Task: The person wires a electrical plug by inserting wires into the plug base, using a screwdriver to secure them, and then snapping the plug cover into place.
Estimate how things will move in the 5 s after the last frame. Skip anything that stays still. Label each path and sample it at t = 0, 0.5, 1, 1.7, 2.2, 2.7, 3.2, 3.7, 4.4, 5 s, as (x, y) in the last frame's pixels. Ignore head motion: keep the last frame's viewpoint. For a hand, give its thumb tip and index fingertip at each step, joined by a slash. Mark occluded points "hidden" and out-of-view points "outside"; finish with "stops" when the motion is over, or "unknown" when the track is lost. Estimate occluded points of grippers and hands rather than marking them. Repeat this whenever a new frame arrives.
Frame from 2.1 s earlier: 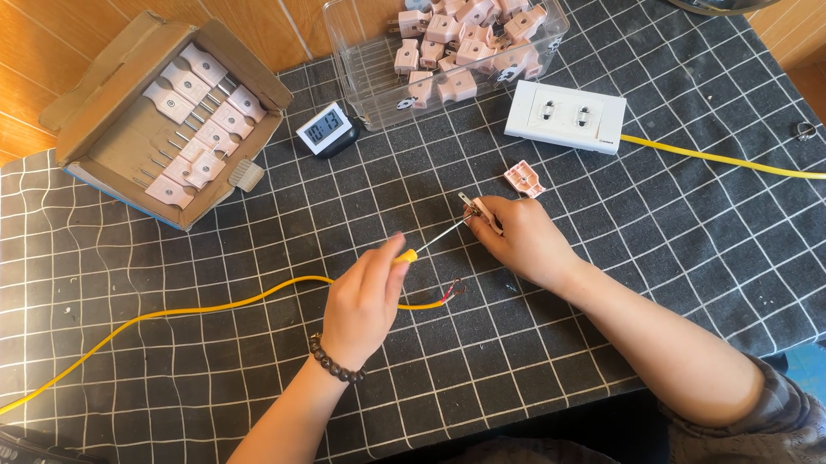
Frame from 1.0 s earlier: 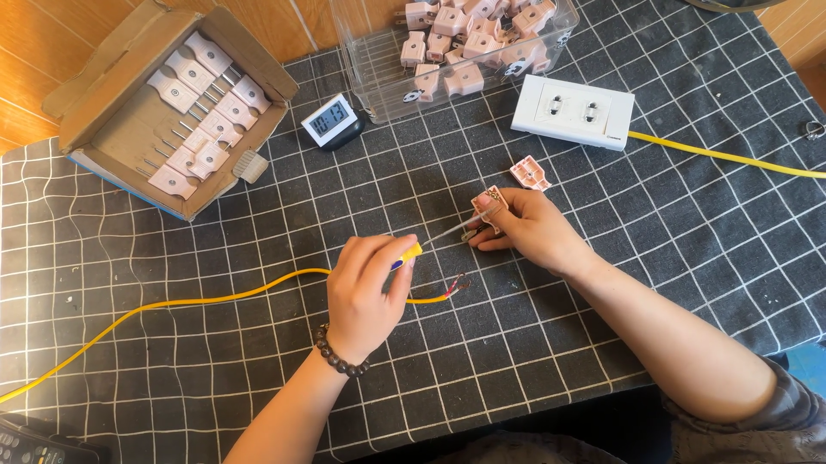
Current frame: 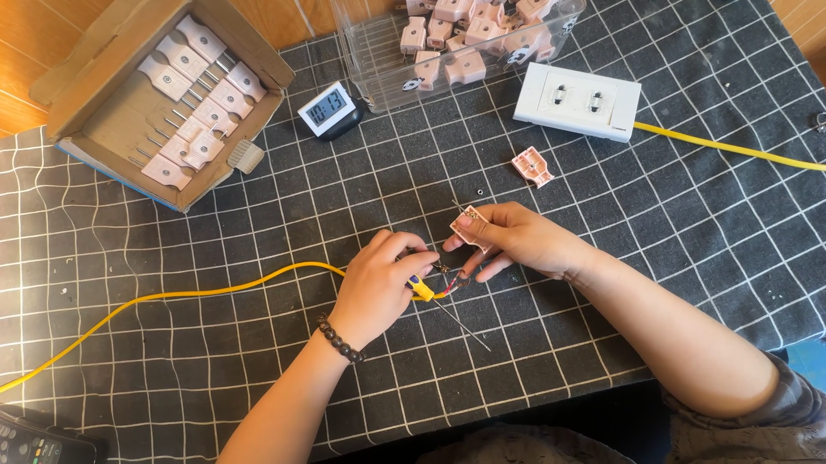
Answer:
yellow-handled screwdriver: (429, 295) (413, 307) (422, 314) (387, 219) (404, 233) (410, 243) (407, 237) (412, 242) (412, 240) (403, 231)
pink plug base with prongs: (470, 226) (464, 244) (462, 266) (483, 199) (490, 187) (486, 189) (483, 193) (481, 195) (482, 194) (550, 138)
metal plug prong: (439, 266) (438, 257) (439, 259) (462, 205) (475, 172) (471, 174) (469, 178) (466, 181) (466, 181) (536, 125)
left hand: (414, 277)/(432, 261) (422, 264)/(428, 251) (429, 274)/(437, 262) (388, 233)/(382, 205) (400, 249)/(400, 227) (406, 251)/(404, 233) (400, 241)/(400, 229) (406, 255)/(425, 250) (407, 250)/(410, 231) (398, 244)/(399, 226)
right hand: (452, 215)/(450, 248) (445, 238)/(459, 276) (439, 269)/(468, 298) (474, 189)/(468, 219) (478, 190)/(475, 210) (475, 194)/(475, 219) (476, 198)/(479, 220) (474, 201)/(478, 224) (475, 203)/(478, 223) (546, 146)/(553, 162)

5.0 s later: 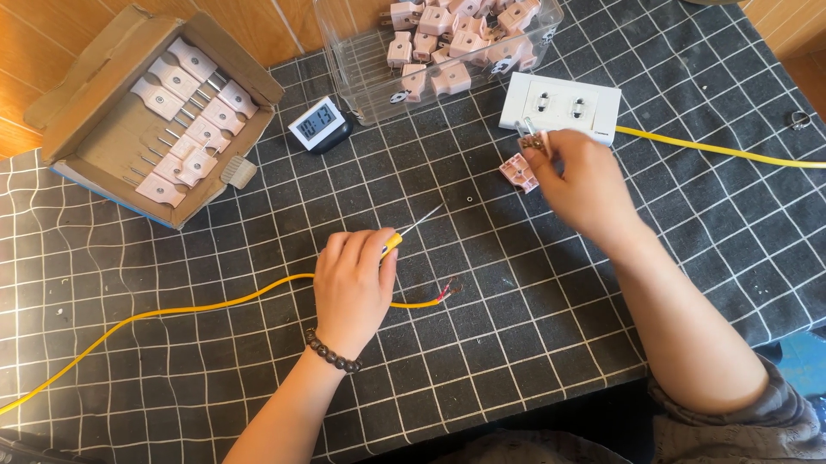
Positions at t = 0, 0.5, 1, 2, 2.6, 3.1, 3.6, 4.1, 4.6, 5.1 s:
yellow-handled screwdriver: (395, 238) (441, 277) (455, 307) stops
pink plug base with prongs: (536, 143) (517, 167) (516, 186) (460, 227) (454, 231) (451, 236) (453, 233) (459, 222) (445, 246) (440, 252)
pink plug cover: (519, 173) (514, 185) (509, 198) (432, 264) (430, 257) (422, 257) (431, 253) (419, 248) (431, 254) (436, 256)
metal plug prong: (521, 131) (501, 160) (499, 178) (441, 218) (437, 218) (434, 218) (437, 219) hidden hidden hidden
left hand: (391, 251)/(392, 233) (432, 287)/(444, 272) (455, 314)/(453, 304) (423, 269)/(426, 265) (422, 264)/(424, 260) (406, 255)/(412, 253) (436, 272)/(422, 232) (425, 267)/(410, 226) (438, 273)/(419, 234) (448, 284)/(429, 239)
right hand: (531, 151)/(539, 166) (511, 179)/(519, 184) (509, 194)/(517, 202) (445, 229)/(448, 246) (443, 229)/(439, 245) (446, 236)/(423, 248) (445, 234)/(431, 246) (451, 226)/(439, 242) (456, 224)/(431, 263) (431, 269)/(427, 275)

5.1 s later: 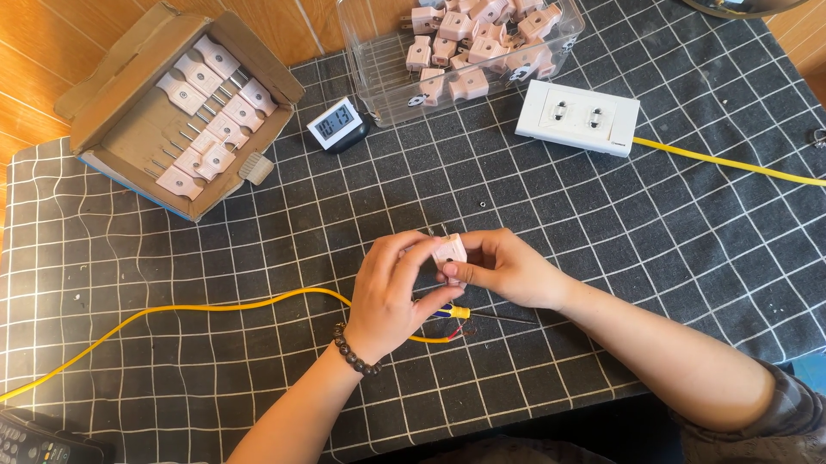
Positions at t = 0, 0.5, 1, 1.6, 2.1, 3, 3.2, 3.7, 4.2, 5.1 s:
yellow-handled screwdriver: (465, 312) (465, 312) (465, 312) (465, 312) (465, 312) (473, 320) (474, 319) (430, 250) (407, 247) (412, 247)
pink plug base with prongs: (450, 251) (431, 252) (433, 252) (445, 262) (435, 254) (491, 185) (492, 182) (497, 171) (487, 180) (482, 190)
pink plug cover: (448, 255) (433, 257) (437, 257) (446, 268) (436, 261) (492, 188) (493, 185) (498, 174) (484, 182) (478, 193)
left hand: (457, 284)/(440, 238) (426, 261)/(402, 217) (426, 258)/(401, 216) (437, 270)/(413, 223) (430, 264)/(404, 221) (450, 327)/(465, 285) (451, 319)/(466, 294) (405, 256)/(419, 236) (396, 264)/(394, 245) (404, 263)/(423, 265)
right hand: (441, 267)/(437, 274) (441, 279)/(436, 222) (485, 204)/(481, 196) (452, 251)/(442, 253) (442, 283)/(431, 258) (488, 206)/(484, 191) (489, 204)/(486, 191) (494, 191)/(492, 176) (483, 203)/(485, 187) (474, 215)/(489, 192)

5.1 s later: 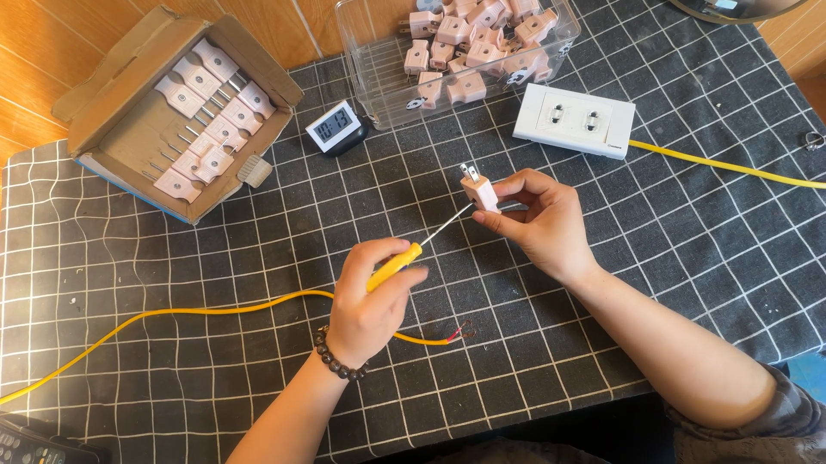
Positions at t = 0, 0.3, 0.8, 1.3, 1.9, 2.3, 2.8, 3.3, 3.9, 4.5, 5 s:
yellow-handled screwdriver: (413, 250) (413, 248) (409, 247) (414, 245) (409, 248) (409, 247) (410, 243) (412, 244) (409, 249) (400, 234) (416, 242)
pink plug base with prongs: (481, 193) (481, 194) (478, 193) (479, 191) (476, 196) (475, 195) (475, 195) (476, 195) (473, 199) (491, 177) (488, 174)
pink plug cover: (478, 196) (477, 196) (474, 196) (475, 194) (472, 199) (471, 198) (471, 198) (472, 197) (469, 200) (487, 180) (488, 176)
left hand: (405, 266)/(424, 268) (405, 259)/(422, 246) (412, 262)/(399, 225) (409, 256)/(413, 235) (410, 258)/(403, 231) (418, 261)/(411, 232) (404, 254)/(405, 235) (406, 256)/(416, 237) (415, 257)/(405, 228) (389, 248)/(389, 232) (406, 257)/(418, 245)
right hand: (474, 218)/(488, 196) (473, 218)/(487, 196) (472, 220)/(487, 200) (470, 217)/(486, 197) (471, 222)/(484, 201) (468, 220)/(482, 201) (470, 220)/(484, 200) (471, 220)/(484, 202) (471, 222)/(484, 203) (479, 200)/(493, 180) (484, 194)/(485, 178)

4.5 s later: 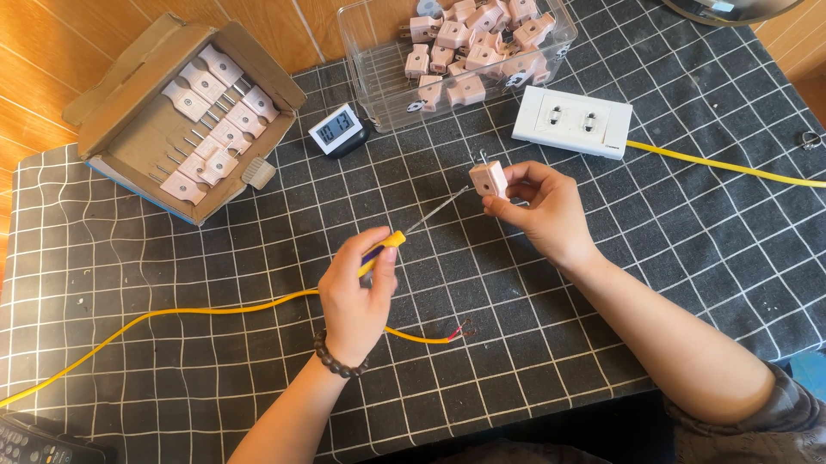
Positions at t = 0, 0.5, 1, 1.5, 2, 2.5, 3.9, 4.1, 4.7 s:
yellow-handled screwdriver: (399, 237) (415, 244) (422, 255) (418, 251) (401, 238) (429, 265) (414, 259) (415, 251) (412, 266)
pink plug base with prongs: (489, 180) (486, 177) (481, 186) (480, 198) (485, 187) (487, 188) (475, 203) (476, 200) (475, 207)
pink plug cover: (485, 183) (486, 180) (480, 190) (476, 201) (485, 191) (487, 190) (473, 207) (472, 204) (472, 211)
left hand: (387, 251)/(388, 235) (405, 259)/(417, 248) (402, 259)/(436, 269) (410, 266)/(417, 240) (401, 258)/(414, 244) (415, 273)/(440, 290) (418, 273)/(412, 253) (417, 261)/(418, 243) (398, 252)/(417, 247)
right hand: (477, 203)/(491, 183) (482, 197)/(484, 181) (472, 210)/(477, 187) (475, 219)/(491, 204) (475, 213)/(480, 191) (480, 212)/(480, 188) (472, 219)/(486, 206) (473, 223)/(489, 205) (465, 225)/(488, 211)

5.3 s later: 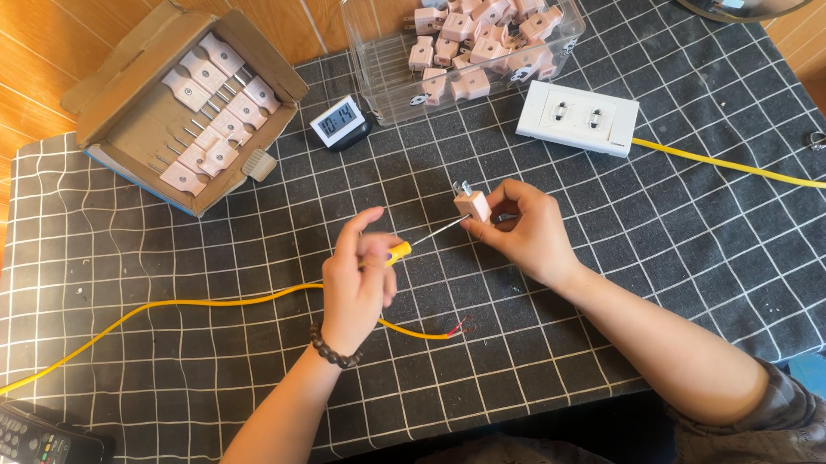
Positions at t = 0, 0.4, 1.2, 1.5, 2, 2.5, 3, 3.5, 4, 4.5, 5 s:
pink plug base with prongs: (472, 205) (476, 201) (478, 200) (480, 199) (476, 201) (498, 174) (433, 247) (204, 106) (178, 107) (161, 107) (166, 114)
pink plug cover: (470, 208) (472, 204) (474, 203) (476, 202) (473, 204) (495, 177) (433, 252) (204, 106) (178, 107) (161, 107) (166, 114)
left hand: (387, 246)/(383, 217) (413, 258)/(423, 243) (409, 257)/(425, 248) (410, 256)/(419, 240) (412, 257)/(424, 248) (405, 245)/(410, 228) (426, 266)/(424, 236) (185, 114)/(182, 120) (173, 128)/(178, 122) (203, 122)/(197, 118) (383, 49)/(392, 73)
right hand: (466, 225)/(485, 211) (469, 220)/(486, 208) (471, 220)/(486, 204) (472, 218)/(486, 202) (469, 220)/(484, 204) (488, 195)/(509, 178) (429, 269)/(428, 249) (434, 271)/(418, 248) (437, 276)/(424, 271) (439, 281)/(428, 274) (441, 282)/(429, 276)

